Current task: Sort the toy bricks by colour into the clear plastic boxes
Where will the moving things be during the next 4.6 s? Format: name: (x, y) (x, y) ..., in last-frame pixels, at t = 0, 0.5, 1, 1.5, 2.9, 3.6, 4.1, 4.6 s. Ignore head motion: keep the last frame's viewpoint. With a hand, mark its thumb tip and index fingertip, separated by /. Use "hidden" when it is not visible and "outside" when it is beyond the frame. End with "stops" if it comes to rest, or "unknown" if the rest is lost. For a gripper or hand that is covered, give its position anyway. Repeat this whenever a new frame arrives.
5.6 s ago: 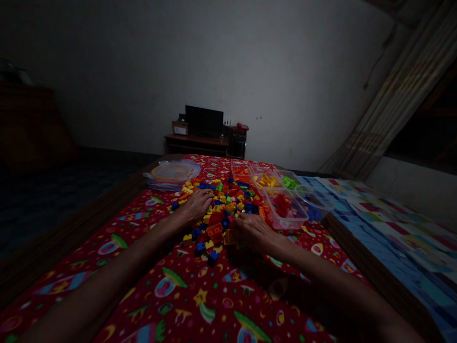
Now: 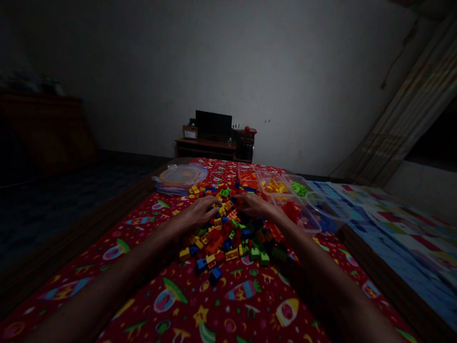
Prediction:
orange toy brick: (235, 200) (240, 185) (248, 183) (253, 168) hidden hidden hidden hidden
small orange toy brick: hidden hidden hidden hidden (273, 201) (253, 169) hidden hidden
left hand: (218, 207)/(222, 207) (220, 208)/(217, 213) (220, 210)/(218, 217) (220, 209)/(218, 217) (220, 207)/(220, 215) (220, 207)/(220, 214) (222, 203)/(222, 208) (271, 224)/(272, 222)
right hand: (240, 209)/(234, 202) (242, 192)/(239, 194) (249, 186)/(246, 187) (258, 168)/(257, 167) (277, 204)/(276, 207) (257, 170)/(256, 175) (267, 191)/(266, 200) (271, 180)/(266, 186)

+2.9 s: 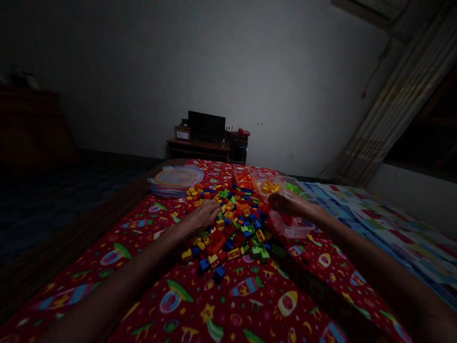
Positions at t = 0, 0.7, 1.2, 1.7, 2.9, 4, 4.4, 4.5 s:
small orange toy brick: (270, 201) (251, 171) hidden hidden hidden hidden hidden hidden
left hand: (219, 208)/(218, 216) (219, 208)/(219, 215) (222, 204)/(222, 209) (268, 223)/(269, 221) (242, 184)/(240, 187) (254, 198)/(258, 197) (245, 199)/(243, 192) (244, 202)/(243, 192)
right hand: (274, 204)/(273, 207) (254, 172)/(253, 177) (265, 191)/(264, 200) (269, 181)/(264, 187) (253, 200)/(249, 198) (257, 209)/(260, 217) (255, 202)/(250, 195) (250, 205)/(245, 196)

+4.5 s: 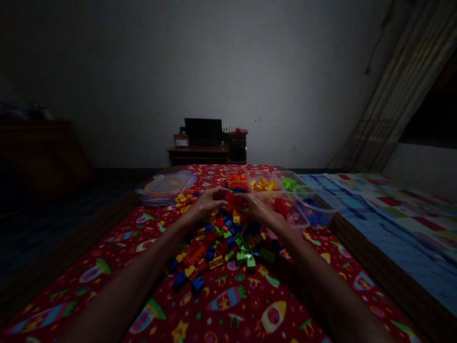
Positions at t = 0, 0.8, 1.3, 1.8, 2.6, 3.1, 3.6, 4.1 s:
handful of red toy bricks: (233, 201) (278, 206) (282, 210) (282, 210) (282, 210) (282, 210) hidden hidden
left hand: (229, 204)/(230, 194) (213, 215)/(221, 208) (212, 213)/(222, 211) (213, 212)/(219, 209) (222, 217)/(224, 211) (221, 212)/(221, 211) (220, 209)/(222, 204) (218, 215)/(222, 210)
right hand: (237, 207)/(232, 197) (274, 192)/(275, 193) (236, 220)/(231, 218) (239, 209)/(236, 206) (239, 207)/(232, 204) (236, 211)/(227, 204) (243, 205)/(233, 200) (249, 202)/(246, 196)

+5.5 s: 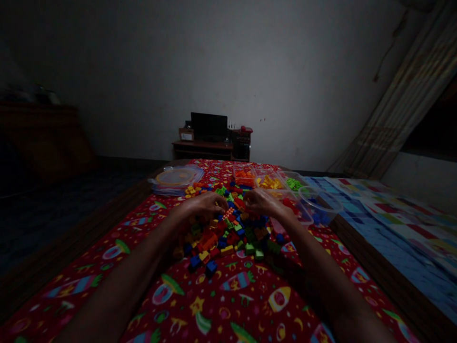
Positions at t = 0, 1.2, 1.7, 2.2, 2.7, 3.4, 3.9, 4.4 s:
handful of yellow toy bricks: hidden (233, 199) (267, 177) (268, 184) hidden hidden hidden hidden
right hand: (248, 206)/(245, 208) (235, 202)/(231, 200) (266, 172)/(266, 173) (243, 200)/(244, 201) (250, 194)/(251, 198) (282, 193)/(282, 196) (251, 196)/(250, 199) (240, 201)/(239, 208)

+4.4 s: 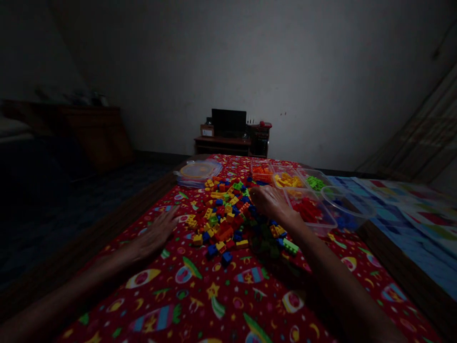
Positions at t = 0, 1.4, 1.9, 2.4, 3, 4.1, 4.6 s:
pile of mixed-colour toy bricks: (234, 219) (239, 218) (240, 216) (239, 219) (239, 219) (240, 217) (247, 212)

